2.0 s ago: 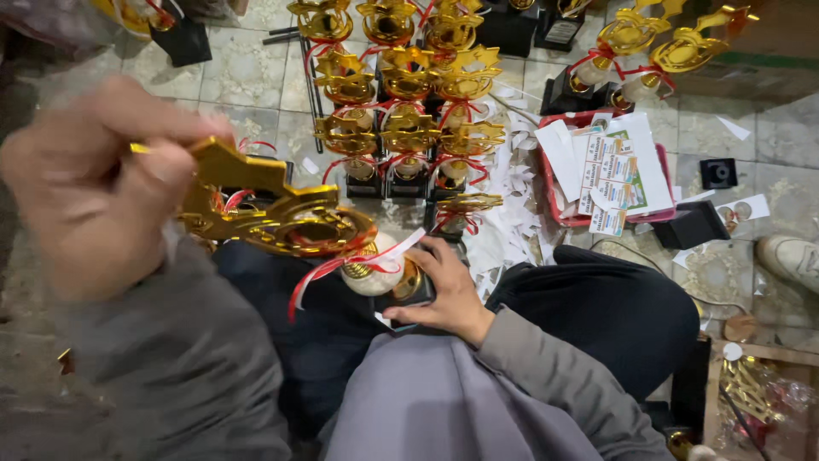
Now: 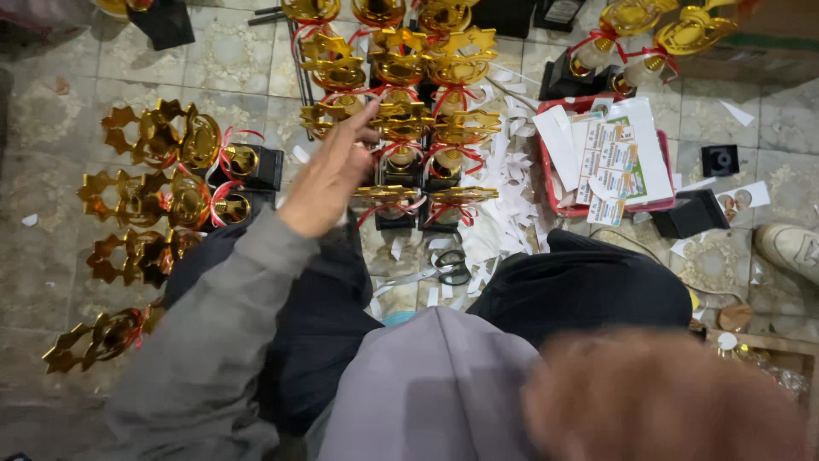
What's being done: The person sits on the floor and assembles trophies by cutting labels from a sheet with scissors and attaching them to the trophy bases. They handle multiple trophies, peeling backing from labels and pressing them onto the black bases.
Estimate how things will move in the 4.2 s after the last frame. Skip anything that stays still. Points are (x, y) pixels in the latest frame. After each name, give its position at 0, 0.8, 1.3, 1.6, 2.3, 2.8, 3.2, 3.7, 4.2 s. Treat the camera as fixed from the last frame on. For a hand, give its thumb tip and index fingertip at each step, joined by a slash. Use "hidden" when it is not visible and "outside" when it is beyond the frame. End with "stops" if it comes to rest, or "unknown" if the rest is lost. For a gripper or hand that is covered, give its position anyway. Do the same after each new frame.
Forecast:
JUARA III sticker label: hidden (422, 299) (426, 255) (422, 260) (433, 247) (464, 240) (453, 234) (455, 239) (461, 221)
left hand: (357, 154)/(380, 110) (335, 203)/(412, 176) (438, 232)/(445, 228) (448, 239)/(448, 237) (424, 227)/(424, 222) (453, 247)/(447, 232) (450, 252)/(456, 244) (442, 248)/(451, 205) (436, 228)/(430, 229)
right hand: (684, 455)/(660, 403) (419, 305)/(429, 247) (433, 292)/(435, 274) (455, 275)/(445, 281) (474, 265)/(457, 266) (473, 252)/(495, 239) (458, 237)/(474, 227) (476, 249)/(460, 221) (581, 201)/(583, 171)

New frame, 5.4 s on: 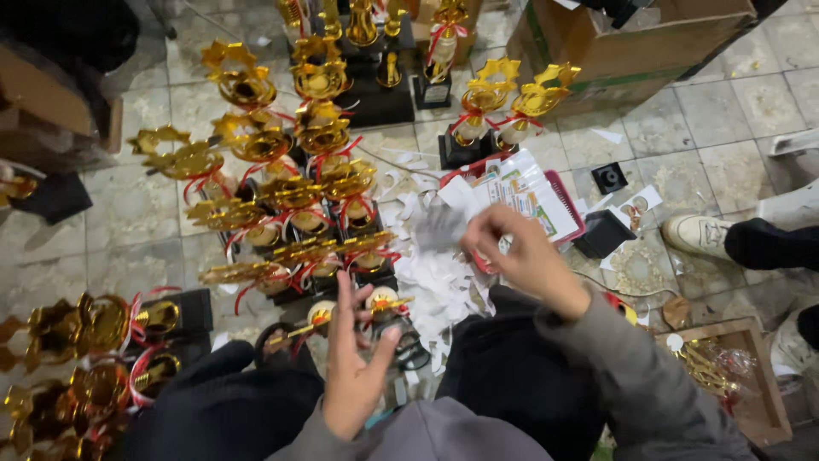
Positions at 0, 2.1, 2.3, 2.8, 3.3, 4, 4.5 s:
gold trophy with black base and red ribbon: (476, 115) (479, 246) (424, 200) (397, 172) (396, 169) (400, 202) (387, 310)
JUARA III sticker label: (438, 228) hidden (599, 223) (410, 385) (405, 383) (395, 426) outside
left hand: (393, 329)/(338, 274) (471, 387)/(446, 297) (421, 362)/(380, 262) (379, 312)/(336, 245) (379, 310)/(341, 246) (385, 386)/(335, 280) outside/(66, 430)

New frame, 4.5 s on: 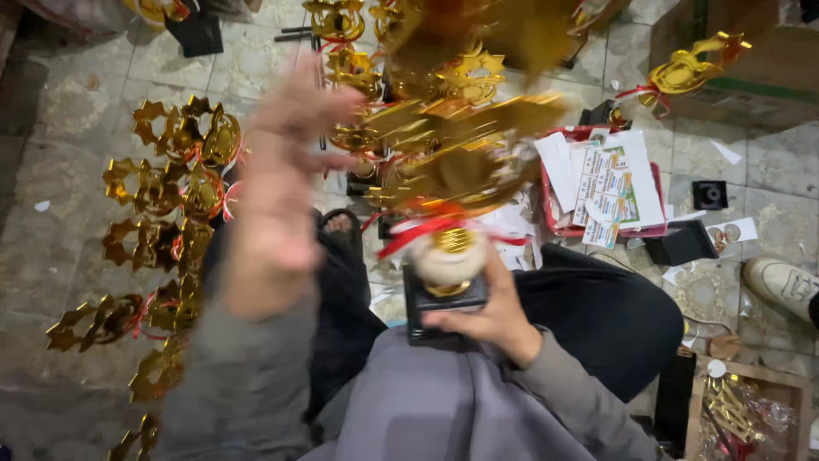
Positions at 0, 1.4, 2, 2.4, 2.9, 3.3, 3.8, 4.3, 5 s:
gold trophy with black base and red ribbon: (450, 237) (344, 188) (363, 186) (349, 203) (366, 201) (357, 202) stops
black-handled scissors: hidden (429, 289) (427, 291) (436, 282) (516, 282) (625, 245) (567, 175) (539, 155) (612, 126)
left hand: (318, 242)/(327, 92) (332, 178)/(343, 174) (348, 188)/(357, 186) (320, 207)/(327, 204) (347, 215)/(358, 194) (326, 206)/(336, 187) (331, 209)/(333, 210) (339, 217)/(344, 214) (335, 212)/(347, 197)
right hand: (432, 322)/(454, 248) (448, 306)/(451, 298) (451, 304)/(453, 298) (444, 285)/(445, 285) (535, 267)/(538, 278) (629, 273)/(644, 264) (569, 205)/(585, 193) (540, 178)/(558, 164) (613, 151)/(629, 146)

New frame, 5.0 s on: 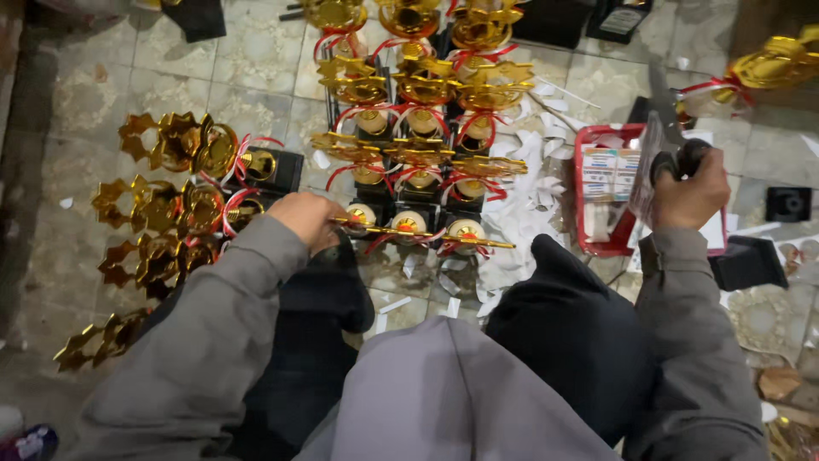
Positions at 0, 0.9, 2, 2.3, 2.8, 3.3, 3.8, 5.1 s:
black-handled scissors: (671, 131) outside outside outside (490, 403) (475, 390) (475, 381) (485, 368)
strip of three printed JUARA labels: (646, 173) (810, 204) (773, 320) (587, 282) (426, 311) (410, 319) (414, 314) (429, 332)
left hand: (334, 232)/(348, 212) (606, 347)/(625, 220) (735, 323)/(754, 270) (567, 290)/(537, 300) (406, 333)/(370, 242) (379, 333)/(375, 264) (388, 331)/(384, 264) (422, 346)/(404, 293)
right hand: (668, 161)/(690, 157) outside outside (690, 387)/(718, 317) outside/(453, 399) outside/(442, 401) (475, 460)/(452, 414) (482, 430)/(466, 406)

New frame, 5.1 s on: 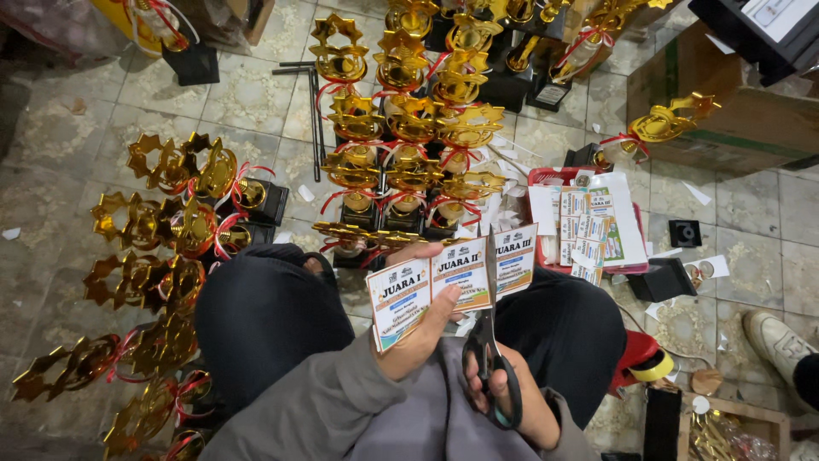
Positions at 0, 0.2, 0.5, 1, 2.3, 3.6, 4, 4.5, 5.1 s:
black-handled scissors: (490, 333) (491, 332) (488, 329) (490, 319) (617, 294) (496, 321) (495, 320) (491, 320) (495, 310)
strip of three printed JUARA labels: (458, 279) (458, 278) (454, 281) (463, 282) (494, 343) (496, 242) (493, 243) (491, 241) (494, 252)
left hand: (454, 290)/(436, 250) (454, 293)/(435, 250) (460, 293)/(452, 250) (472, 303)/(470, 258) (456, 358)/(469, 349) (486, 256)/(476, 223) (482, 255)/(472, 222) (479, 257)/(471, 227) (484, 270)/(480, 240)
right hand: (496, 377)/(472, 376) (496, 378)/(473, 380) (492, 379)/(470, 377) (491, 364)/(467, 364) (541, 326)/(553, 322) (503, 378)/(460, 347) (504, 376)/(462, 351) (501, 373)/(470, 363) (502, 360)/(477, 355)

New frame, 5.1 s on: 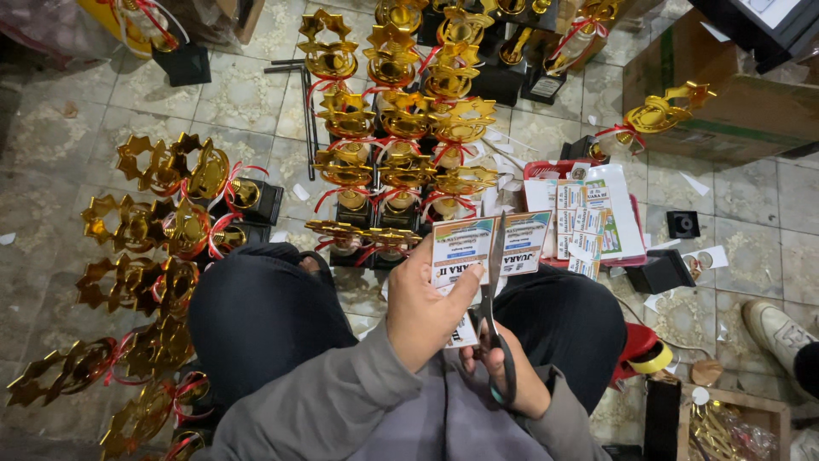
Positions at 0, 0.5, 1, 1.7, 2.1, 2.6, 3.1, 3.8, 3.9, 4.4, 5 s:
black-handled scissors: (490, 307) (488, 310) (496, 300) (491, 300) (486, 331) (433, 317) (428, 310) (416, 286) hidden hidden hidden
strip of three printed JUARA labels: (486, 248) (484, 249) (489, 259) (482, 267) (445, 242) (393, 200) (448, 237) (396, 278) (388, 291) hidden hidden
cut JUARA label with white backing: hidden hidden hidden hidden hidden hidden hidden (453, 261) (439, 266) (433, 287) (435, 290)
left hand: (476, 267)/(473, 236) (479, 270)/(472, 241) (486, 280)/(479, 252) (480, 257)/(495, 251) (444, 238)/(454, 211) (394, 205)/(396, 181) (436, 235)/(439, 221) (396, 205)/(435, 226) (419, 221)/(450, 242) (447, 264)/(447, 266) (445, 267)/(446, 269)
right hand: (497, 357)/(473, 352) (489, 357)/(471, 357) (499, 349)/(475, 356) (496, 343)/(473, 348) (512, 382)/(479, 371) (456, 324)/(462, 319) (462, 252)/(464, 246) (465, 276)/(457, 272) (462, 286)/(447, 277) (466, 304)/(449, 302) (460, 297)/(459, 300)

